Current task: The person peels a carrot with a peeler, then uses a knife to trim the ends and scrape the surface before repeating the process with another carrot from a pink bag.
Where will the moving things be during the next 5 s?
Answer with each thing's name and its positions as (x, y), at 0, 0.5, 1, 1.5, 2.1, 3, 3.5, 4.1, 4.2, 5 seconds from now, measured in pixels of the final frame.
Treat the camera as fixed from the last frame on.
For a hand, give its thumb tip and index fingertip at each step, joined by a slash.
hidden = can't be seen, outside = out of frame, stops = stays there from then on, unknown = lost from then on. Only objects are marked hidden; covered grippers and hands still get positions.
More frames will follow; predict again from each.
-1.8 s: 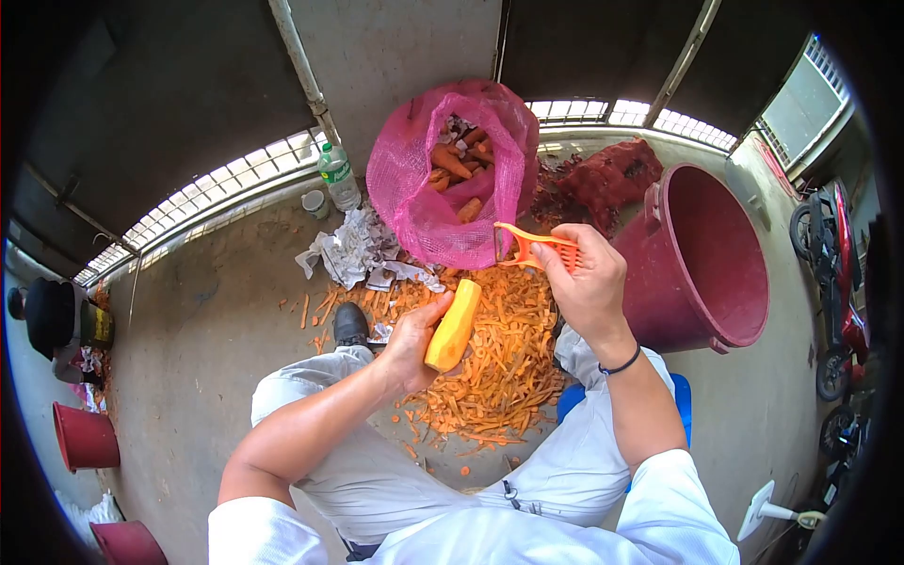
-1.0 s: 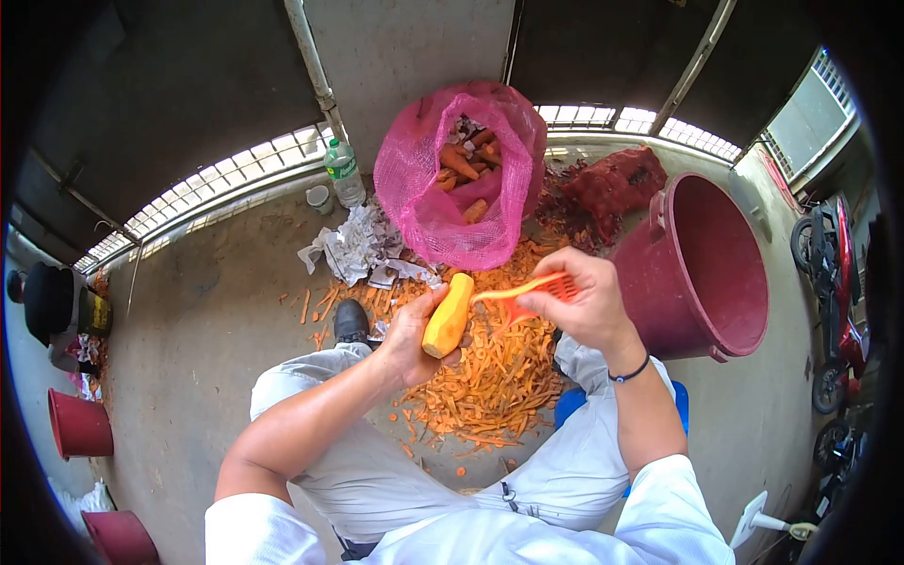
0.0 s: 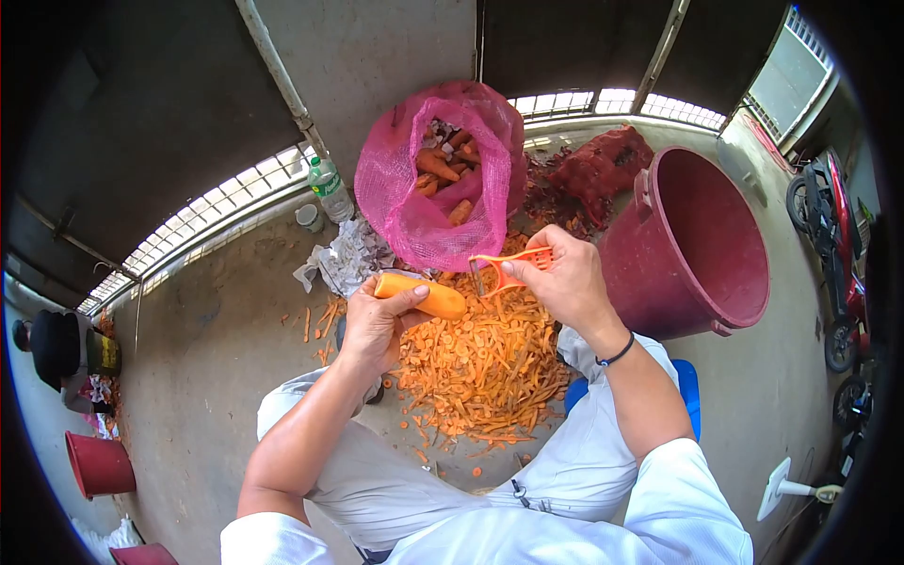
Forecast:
peeled carrot: (421, 295) (431, 280) (460, 320) (450, 317) (450, 323) (448, 321) (449, 318) (451, 320) (451, 325) (467, 348)
orange peeler: (510, 268) (525, 262) (502, 289) (534, 256) (551, 257) (543, 256) (543, 250) (521, 271) (523, 267) (506, 300)
left hand: (423, 284)/(416, 275) (417, 295)/(421, 274) (473, 339)/(472, 321) (456, 342)/(458, 316) (454, 352)/(459, 328) (454, 346)/(455, 322) (449, 335)/(452, 311) (468, 363)/(453, 302) (472, 373)/(453, 308) (466, 388)/(472, 339)
right hand: (510, 266)/(531, 256) (524, 257)/(543, 252) (498, 293)/(517, 272) (534, 251)/(551, 245) (552, 252)/(570, 243) (541, 253)/(558, 243) (540, 248)/(558, 240) (520, 268)/(538, 259) (523, 261)/(540, 253) (507, 309)/(523, 287)

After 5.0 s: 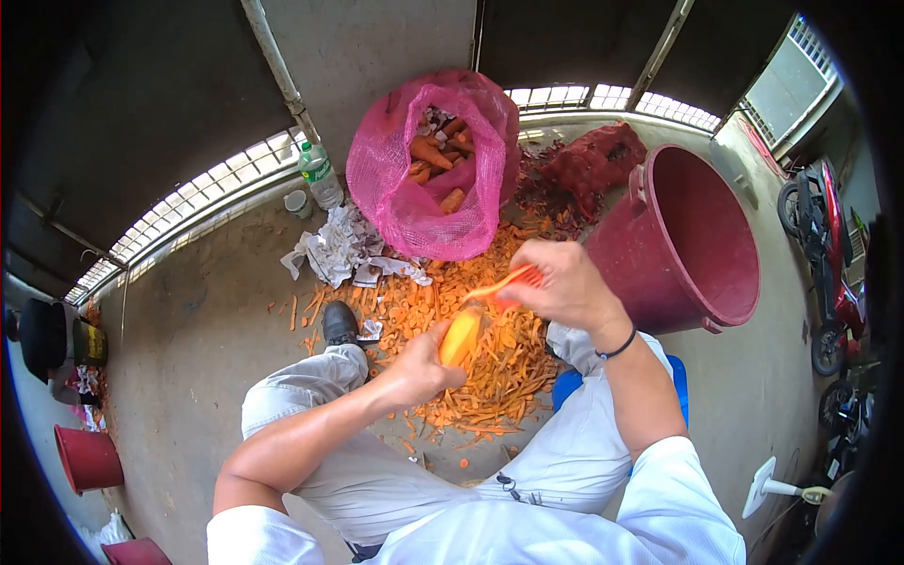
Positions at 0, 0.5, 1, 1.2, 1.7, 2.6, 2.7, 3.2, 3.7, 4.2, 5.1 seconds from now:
peeled carrot: (460, 338) (459, 328) (453, 310) (448, 310) (433, 313) (422, 309) (429, 315) (452, 336) (456, 333) (446, 347) (453, 338)
orange peeler: (506, 288) (540, 254) (533, 257) (527, 246) (624, 248) (665, 418) (663, 422) (650, 434) (650, 434) (650, 434) hidden
red-handled knife: hidden hidden hidden hidden hidden (669, 387) (669, 387) (665, 388) (679, 341) (476, 365) (519, 316)
left hand: (459, 379)/(464, 329) (470, 352)/(456, 307) (468, 342)/(446, 294) (466, 334)/(448, 300) (414, 286)/(450, 296) (411, 271)/(437, 286) (418, 278)/(441, 290) (461, 343)/(462, 307) (479, 369)/(472, 337) (460, 381)/(461, 363) (475, 365)/(467, 336)
right hand: (503, 299)/(520, 277) (532, 250)/(546, 240) (536, 253)/(550, 241) (534, 240)/(548, 233) (624, 241)/(633, 231) (659, 415)/(661, 411) (655, 417)/(656, 415) (664, 396)/(676, 392) (674, 364)/(667, 352) (489, 387)/(505, 369) (525, 339)/(535, 321)

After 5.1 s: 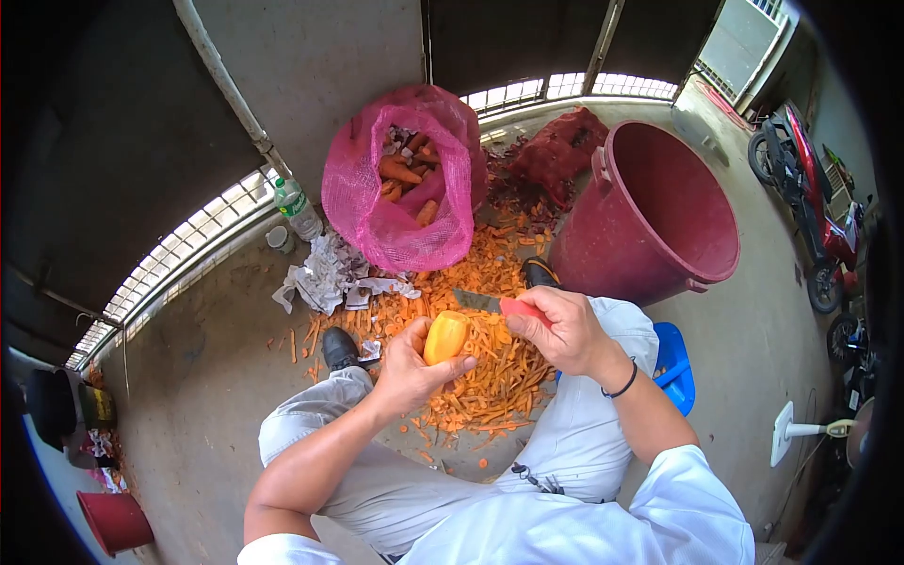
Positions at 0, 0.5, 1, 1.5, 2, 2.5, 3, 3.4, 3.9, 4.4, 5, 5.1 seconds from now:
peeled carrot: (445, 338) (409, 304) (435, 317) (439, 320) (440, 331) (435, 310) (433, 316) (440, 331) (450, 322) (445, 318) (424, 281) (414, 289)
red-handled knife: (499, 305) (445, 262) (473, 274) (473, 309) (500, 232) (470, 308) (465, 314) (485, 269) (479, 287) (485, 253) (488, 258) (469, 273)
left hand: (470, 359)/(458, 334) (437, 310)/(422, 289) (456, 338)/(449, 311) (464, 346)/(457, 317) (464, 363)/(458, 330) (458, 331)/(447, 307) (456, 337)/(446, 318) (462, 349)/(452, 329) (465, 340)/(454, 319) (462, 336)/(448, 308) (402, 287)/(407, 269) (425, 293)/(416, 272)
right hand: (509, 325)/(516, 308) (450, 281)/(461, 272) (483, 296)/(496, 283) (483, 320)/(512, 306) (507, 246)/(517, 257) (482, 326)/(493, 312) (477, 333)/(492, 318) (489, 287)/(511, 283) (470, 337)/(451, 291) (468, 287)/(461, 278) (463, 281)/(457, 277) (450, 304)/(447, 301)

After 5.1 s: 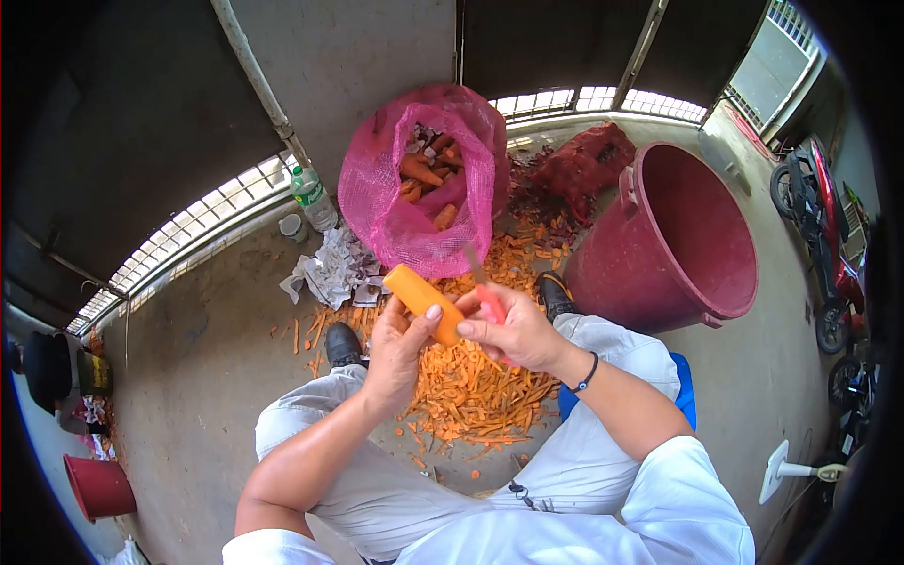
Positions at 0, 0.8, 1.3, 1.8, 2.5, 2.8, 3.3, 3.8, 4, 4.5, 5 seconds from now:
peeled carrot: (425, 304) (448, 331) (451, 360) (439, 334) (442, 327) (440, 339) (430, 332) (442, 325) (448, 331) (431, 336) (442, 329)
red-handled knife: (486, 294) (480, 335) (492, 308) (498, 302) (471, 335) (475, 329) (487, 317) (472, 336) (471, 340) (502, 280) (476, 337)
left hand: (436, 309)/(429, 285) (472, 353)/(466, 341) (464, 374)/(459, 366) (456, 346)/(448, 322) (453, 339)/(443, 323) (458, 348)/(446, 331) (450, 338)/(434, 319) (453, 339)/(441, 323) (462, 345)/(449, 328) (449, 347)/(432, 324) (453, 343)/(442, 323)
right hand: (462, 325)/(459, 319) (488, 349)/(496, 337) (499, 321)/(505, 316) (502, 314)/(509, 306) (479, 349)/(495, 337) (483, 342)/(499, 337) (493, 326)/(500, 322) (480, 348)/(500, 339) (480, 353)/(501, 344) (509, 290)/(518, 297) (480, 353)/(502, 340)

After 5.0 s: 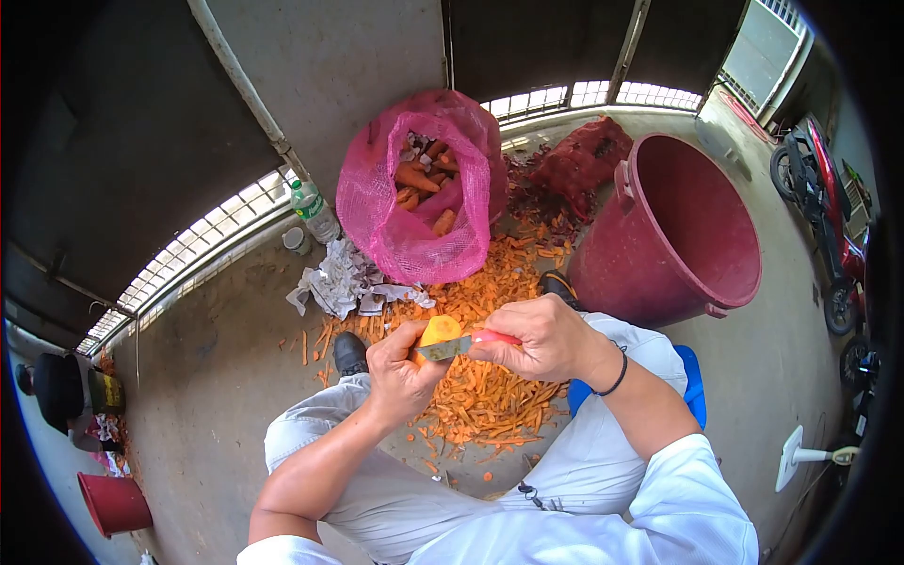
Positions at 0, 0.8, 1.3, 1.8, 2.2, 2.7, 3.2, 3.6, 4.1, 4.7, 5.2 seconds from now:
peeled carrot: (439, 335) (423, 342) (460, 328) (459, 300) (424, 321) (444, 340) (439, 356) (444, 350) (440, 352) (453, 337) (447, 337)
red-handled knife: (470, 342) (491, 274) (514, 300) (518, 271) (477, 306) (473, 350) (479, 343) (465, 348) (512, 253) (497, 286) (490, 289)
left hand: (450, 348)/(439, 329) (438, 351)/(424, 330) (463, 353)/(448, 314) (446, 339)/(420, 280) (445, 335)/(432, 306) (470, 355)/(457, 343) (466, 379)/(446, 360) (459, 367)/(448, 348) (465, 365)/(454, 349) (478, 356)/(457, 332) (477, 355)/(445, 328)
right hand: (475, 358)/(497, 344) (499, 283)/(515, 297) (482, 340)/(474, 304) (498, 286)/(486, 283) (464, 319)/(447, 324) (482, 366)/(491, 348) (487, 363)/(502, 345) (473, 362)/(493, 348) (517, 269)/(524, 270) (499, 301)/(512, 293) (493, 300)/(506, 297)

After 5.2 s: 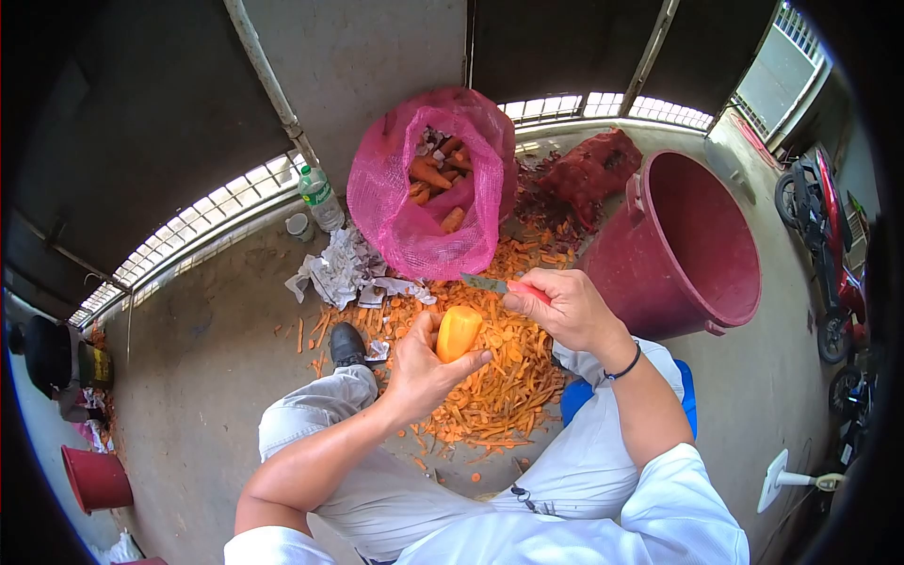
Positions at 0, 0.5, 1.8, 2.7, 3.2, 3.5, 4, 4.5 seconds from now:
peeled carrot: (458, 333) (455, 331) (472, 344) (688, 223) hidden hidden hidden hidden
orange peeler: hidden hidden hidden hidden (664, 434) (664, 434) (673, 411) (588, 228)
red-handled knife: (506, 288) (496, 336) (502, 315) (730, 232) (714, 371) (679, 401) (672, 389) hidden
left hand: (486, 354)/(456, 325) (474, 352)/(467, 326) (485, 362)/(471, 329) (433, 301)/(427, 325) (456, 315)/(450, 324) (459, 331)/(453, 320) (449, 267)/(442, 257) (412, 194)/(400, 188)
right hand: (509, 300)/(520, 298) (504, 355)/(516, 331) (494, 357)/(497, 313) (704, 238)/(712, 224) (707, 374)/(715, 372) (679, 410)/(693, 399) (675, 413)/(677, 414) (603, 248)/(608, 233)

